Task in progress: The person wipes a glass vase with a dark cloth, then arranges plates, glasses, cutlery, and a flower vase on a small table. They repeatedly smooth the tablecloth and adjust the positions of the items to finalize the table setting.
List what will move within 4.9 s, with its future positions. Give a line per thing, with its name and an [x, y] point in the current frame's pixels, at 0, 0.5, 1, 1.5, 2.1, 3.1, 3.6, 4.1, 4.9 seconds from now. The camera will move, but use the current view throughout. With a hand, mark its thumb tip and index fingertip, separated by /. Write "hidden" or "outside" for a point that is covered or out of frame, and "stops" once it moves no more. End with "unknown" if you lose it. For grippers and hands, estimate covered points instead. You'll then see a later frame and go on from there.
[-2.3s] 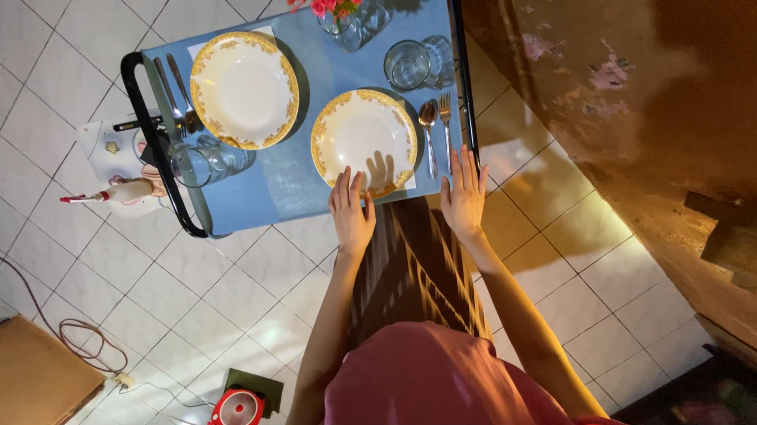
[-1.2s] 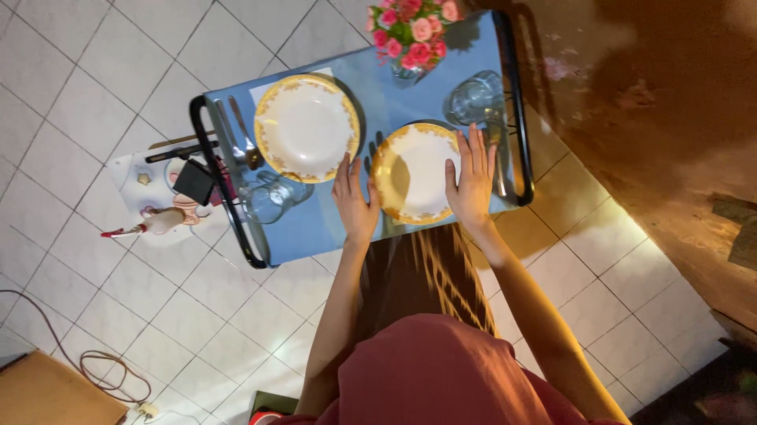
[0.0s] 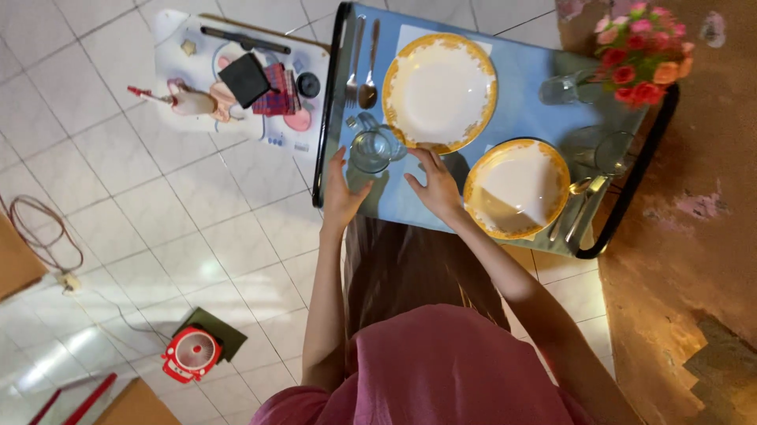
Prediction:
left hand: [370, 182]/[344, 145] [378, 174]/[354, 138] [378, 173]/[353, 140] [378, 171]/[353, 136] [376, 173]/[354, 137] [377, 169]/[358, 133] [379, 170]/[360, 130] [381, 169]/[361, 133] [380, 172]/[363, 135]
right hand: [404, 175]/[408, 151] [385, 170]/[384, 133] [385, 171]/[384, 133] [383, 172]/[389, 139] [385, 171]/[389, 143] [391, 181]/[394, 146] [392, 176]/[395, 145] stops

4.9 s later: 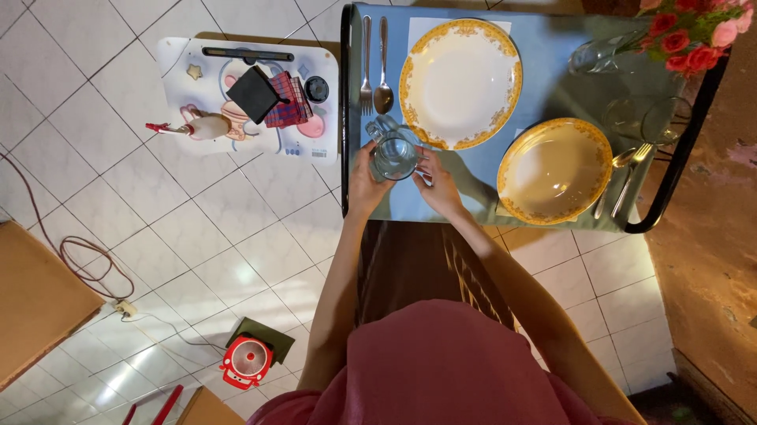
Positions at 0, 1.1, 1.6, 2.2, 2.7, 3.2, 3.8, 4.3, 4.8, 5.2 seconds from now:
clear glass mug: [394, 155] [397, 150] [380, 143] stops
left hand: [399, 175]/[377, 141] [404, 174]/[375, 135] [404, 193]/[380, 175] [572, 161]/[572, 129] [634, 153]/[660, 108] [629, 148]/[653, 106] [622, 142]/[647, 102] [624, 143]/[653, 99] [622, 137]/[650, 94] [622, 135]/[657, 91]
right hand: [413, 174]/[416, 147] [420, 172]/[423, 145] [463, 167]/[468, 140] [668, 167]/[684, 153] [666, 159]/[679, 143] [674, 151]/[681, 138] [681, 148]/[688, 135] [674, 148]/[682, 136] [677, 146]/[687, 135] [674, 148]/[688, 133]

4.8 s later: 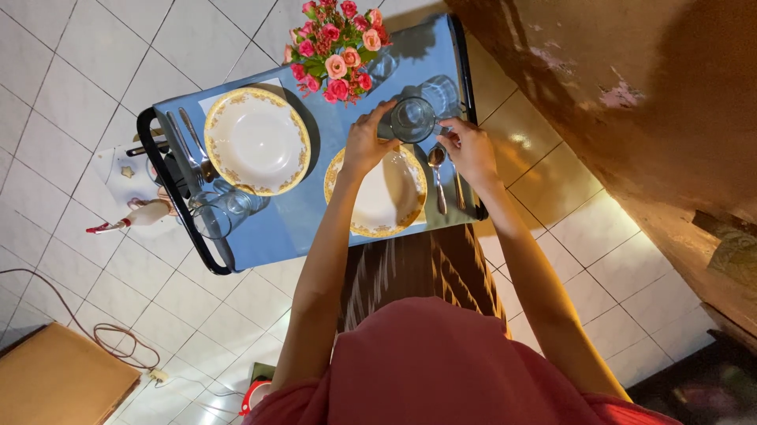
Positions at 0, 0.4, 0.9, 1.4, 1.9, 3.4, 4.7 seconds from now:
clear glass mug: [413, 119] [412, 117] [410, 119] [410, 122] [411, 122] [410, 125] [410, 140]
left hand: [399, 143]/[394, 101] [394, 142]/[393, 98] [394, 140]/[392, 97] [393, 143]/[393, 100] [394, 142]/[394, 100] [387, 137]/[391, 100] [370, 161]/[361, 132]
right hand: [439, 138]/[441, 125] [436, 141]/[440, 123] [436, 138]/[438, 124] [436, 140]/[439, 127] [437, 141]/[439, 128] [435, 141]/[438, 124] [454, 157]/[461, 139]

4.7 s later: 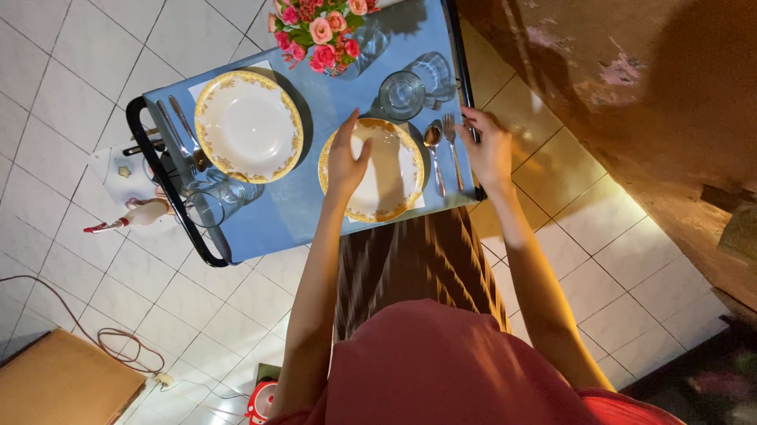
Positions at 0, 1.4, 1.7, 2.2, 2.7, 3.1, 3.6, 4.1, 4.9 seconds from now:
left hand: [369, 141]/[359, 111] [386, 218]/[372, 190] [384, 216]/[370, 188] [413, 207]/[409, 192] [427, 188]/[433, 172] [418, 183]/[431, 170] [416, 179]/[426, 174] stops
right hand: [454, 131]/[461, 111] [469, 201]/[483, 178] [467, 202]/[475, 183] [468, 199]/[468, 192] [444, 181]/[446, 171] stops

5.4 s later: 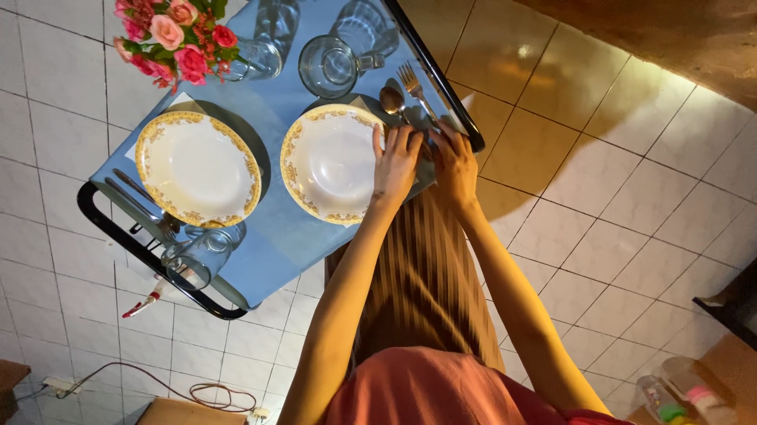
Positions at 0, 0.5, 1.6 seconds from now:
left hand: [412, 151]/[418, 136] [345, 126]/[306, 106] [310, 156]/[286, 146]
right hand: [439, 147]/[430, 131] [412, 97]/[413, 78] [385, 111]/[380, 100]

